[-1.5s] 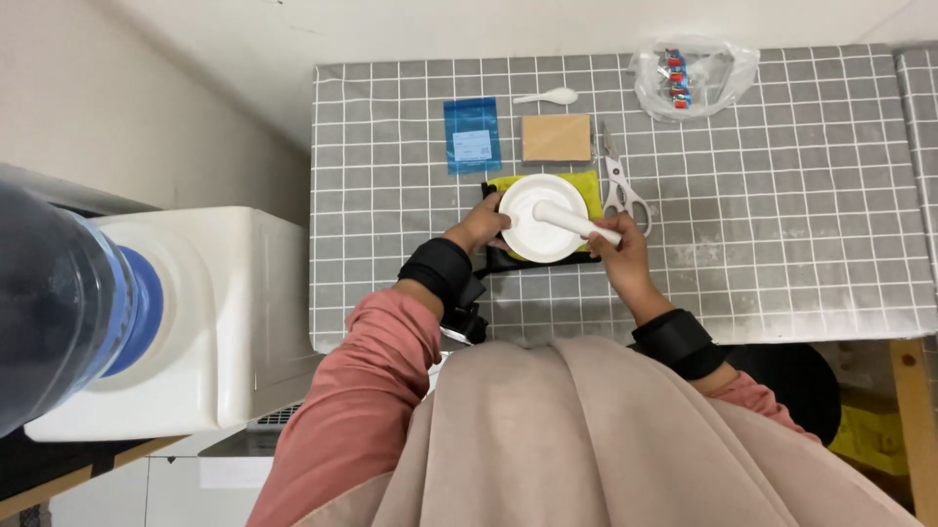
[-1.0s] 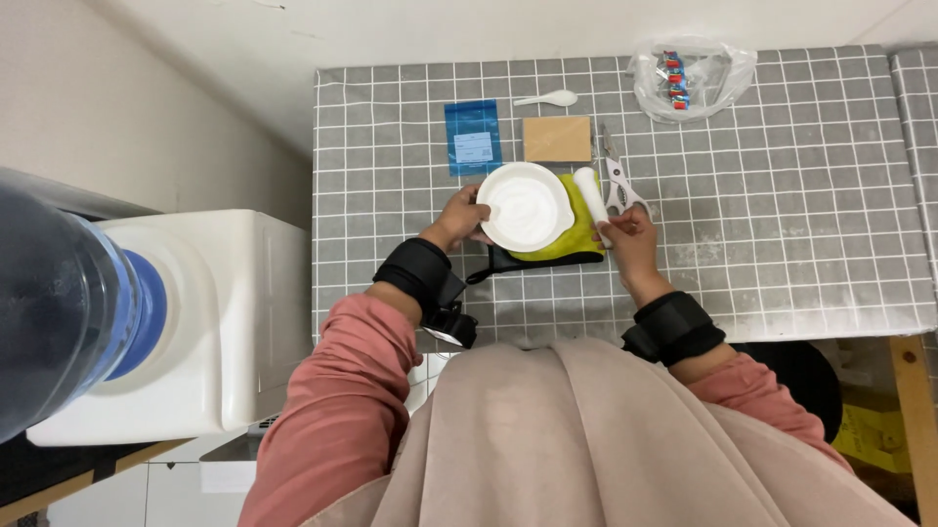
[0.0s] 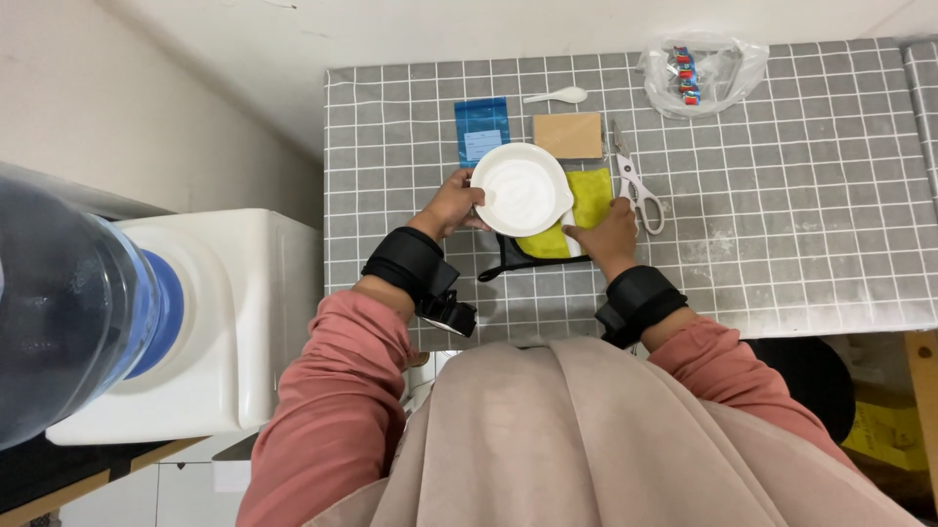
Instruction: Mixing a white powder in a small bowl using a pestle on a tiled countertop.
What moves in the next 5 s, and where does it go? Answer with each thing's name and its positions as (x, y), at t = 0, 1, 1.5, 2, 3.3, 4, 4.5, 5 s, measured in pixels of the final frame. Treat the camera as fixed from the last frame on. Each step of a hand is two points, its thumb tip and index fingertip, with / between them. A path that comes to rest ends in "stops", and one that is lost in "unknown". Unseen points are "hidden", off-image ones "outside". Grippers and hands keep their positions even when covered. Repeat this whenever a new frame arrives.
white mortar bowl: (520, 190) (514, 184) (507, 171) (502, 169) (520, 190) (523, 213) stops
white pestle: (569, 227) (578, 209) (678, 146) (723, 148) stops
yellow cloth with black trim: (560, 224) (563, 215) (659, 151) (708, 149) stops
white-handled scissors: (630, 180) (630, 180) (630, 180) (630, 180) (623, 177) (648, 177) (681, 180) (756, 148)
left hand: (485, 197)/(482, 174) (478, 192)/(474, 169) (473, 180)/(469, 158) (469, 179)/(463, 157) (488, 200)/(484, 177) (490, 222)/(488, 194) stops
right hand: (565, 227)/(610, 206) (573, 221)/(588, 188) (675, 160)/(678, 139) (718, 161)/(729, 134) (603, 236)/(627, 183) (632, 218)/(643, 181) (677, 212)/(669, 186) (735, 198)/(764, 158)

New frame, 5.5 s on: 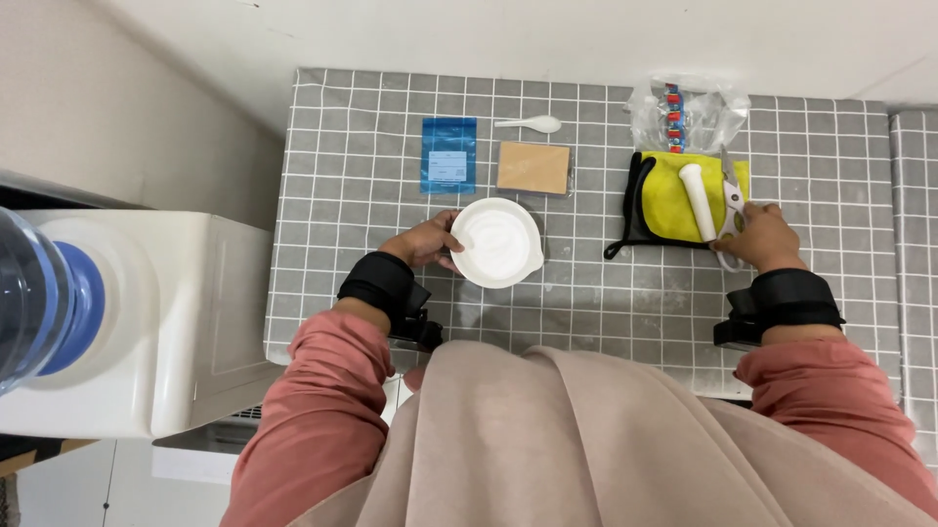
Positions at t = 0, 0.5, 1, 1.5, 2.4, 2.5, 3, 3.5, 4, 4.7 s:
white mortar bowl: (495, 243) (495, 240) (494, 238) (484, 183) (501, 206) (503, 215) (510, 222) (511, 216) (508, 220) (496, 205)
white plastic spoon: (533, 123) (533, 123) (502, 115) (516, 127) (520, 204) (521, 206) (499, 209) (487, 216) (508, 194) (573, 171)
left hand: (463, 247)/(467, 217) (464, 246)/(467, 215) (460, 246)/(472, 204) (448, 199)/(442, 155) (464, 182)/(466, 176) (468, 189)/(471, 182) (478, 198)/(480, 190) (478, 191)/(481, 181) (478, 189)/(480, 179) (456, 179)/(460, 173)
right hand: (710, 250)/(744, 209) (657, 173)/(674, 135) (524, 127)/(521, 129) (533, 136)/(523, 126) (537, 209)/(549, 211) (541, 209)/(552, 213) (526, 213)/(519, 203) (514, 217)/(506, 208) (529, 206)/(522, 194) (589, 180)/(585, 173)

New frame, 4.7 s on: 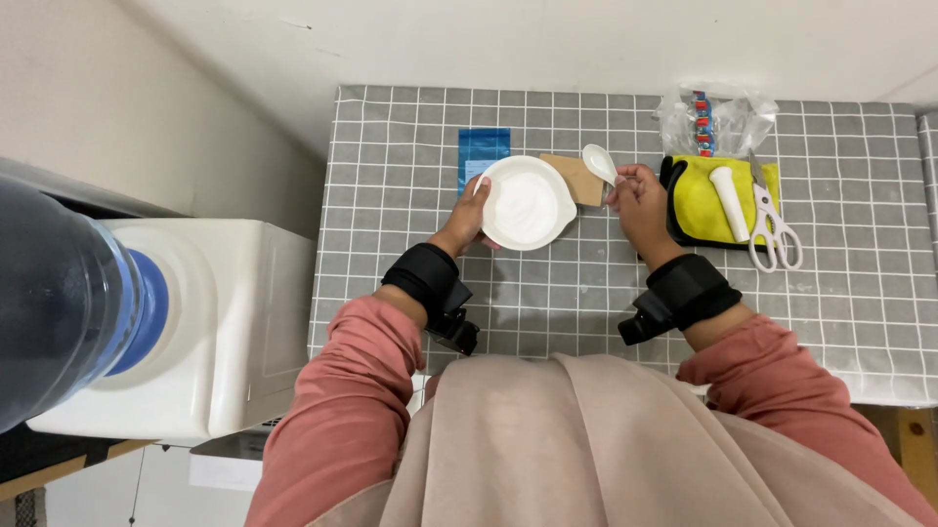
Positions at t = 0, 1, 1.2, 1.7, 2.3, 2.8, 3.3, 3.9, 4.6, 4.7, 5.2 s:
white mortar bowl: (525, 203) (545, 198) (549, 201) (554, 190) (560, 176) (555, 182) (560, 181) (565, 192) (542, 198) stops
left hand: (486, 179)/(489, 174) (513, 165)/(519, 164) (513, 166)/(522, 167) (515, 156)/(524, 155) (436, 115)/(474, 94) (483, 131)/(523, 121) (495, 130)/(538, 119) (470, 133)/(509, 116) (504, 170)/(514, 164) (513, 166)/(523, 162) (512, 171)/(526, 169)
right hand: (616, 178)/(612, 172) (597, 132)/(551, 142) (613, 138)/(562, 145) (600, 144)/(567, 136) (602, 168)/(588, 149) (601, 170)/(585, 156) (608, 172)/(587, 158) (612, 188)/(598, 160) (682, 149)/(631, 133) (618, 156)/(576, 153) (654, 140)/(598, 129)

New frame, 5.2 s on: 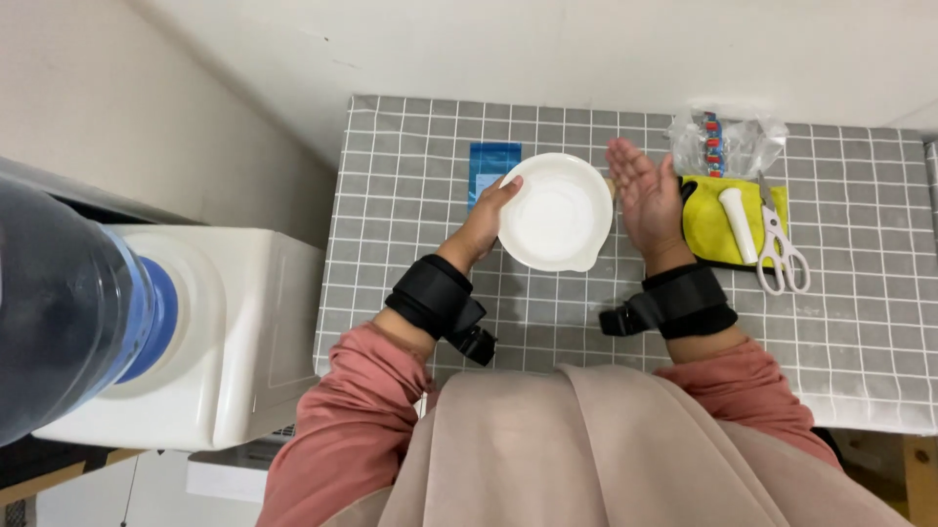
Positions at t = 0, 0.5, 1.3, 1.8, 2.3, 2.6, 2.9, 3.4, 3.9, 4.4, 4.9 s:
white plastic spoon: hidden (597, 193) (547, 192) (548, 193) (554, 197) (557, 206) (556, 201) (558, 189) (550, 195) (556, 190) (539, 193)
left hand: (522, 183)/(535, 181) (505, 183)/(514, 177) (518, 186)/(524, 182) (516, 186)/(521, 178) (514, 187)/(517, 175) (515, 188)/(519, 175) (514, 190)/(518, 176) (512, 187)/(513, 173) (513, 187)/(515, 171) (515, 190)/(520, 176) (515, 190)/(521, 178)
right hand: (665, 158)/(609, 144) (587, 214)/(611, 199) (575, 198)/(563, 187) (574, 204)/(566, 197) (577, 212)/(570, 199) (579, 219)/(577, 215) (578, 204)/(574, 198) (574, 199)/(573, 196) (561, 201)/(559, 203) (570, 197)/(567, 193) (564, 193)/(559, 190)

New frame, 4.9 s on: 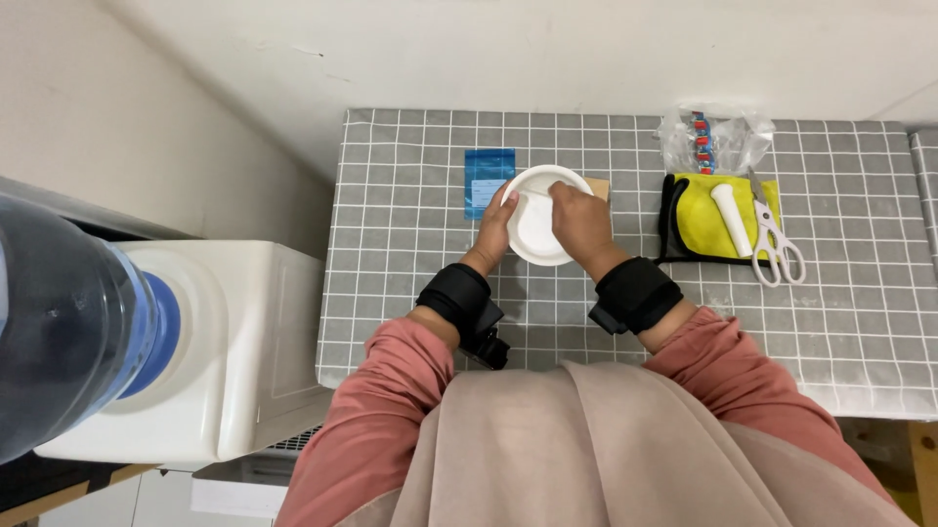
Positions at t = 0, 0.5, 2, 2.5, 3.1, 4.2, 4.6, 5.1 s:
white plastic spoon: (539, 192) (531, 204) (527, 216) (534, 201) (525, 204) (532, 206) (543, 195) (539, 194)
left hand: (516, 191)/(520, 179) (513, 195)/(518, 182) (512, 201)/(518, 186) (505, 199)/(512, 185) (500, 198)/(511, 184) (496, 196)/(505, 182) (501, 197)/(510, 184) (504, 196)/(512, 182)
right hand: (563, 190)/(559, 188) (555, 207)/(551, 207) (551, 216)/(546, 216) (555, 205)/(551, 200) (545, 210)/(541, 209) (541, 213)/(536, 210) (557, 203)/(553, 199) (560, 198)/(555, 194)

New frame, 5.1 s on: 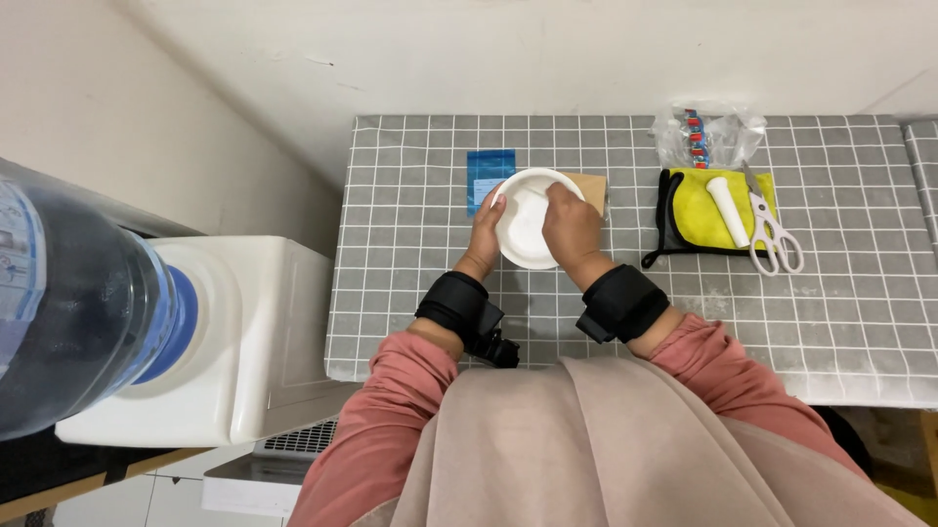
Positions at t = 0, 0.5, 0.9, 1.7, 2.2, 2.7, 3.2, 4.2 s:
white plastic spoon: (538, 192) (532, 201) (544, 200) (552, 215) (548, 226) (540, 206) (540, 214) (535, 194)
left hand: (504, 195)/(512, 182) (505, 193)/(512, 179) (511, 194)/(519, 181) (526, 197)/(524, 189) (514, 193)/(513, 178) (506, 188)/(496, 167) (504, 193)/(493, 171) (504, 201)/(500, 179)
right hand: (558, 195)/(554, 191) (547, 205)/(544, 205) (558, 207)/(551, 204) (577, 225)/(569, 219) (569, 237)/(564, 231) (559, 220)/(557, 209) (558, 224)/(556, 219) (553, 201)/(553, 201)

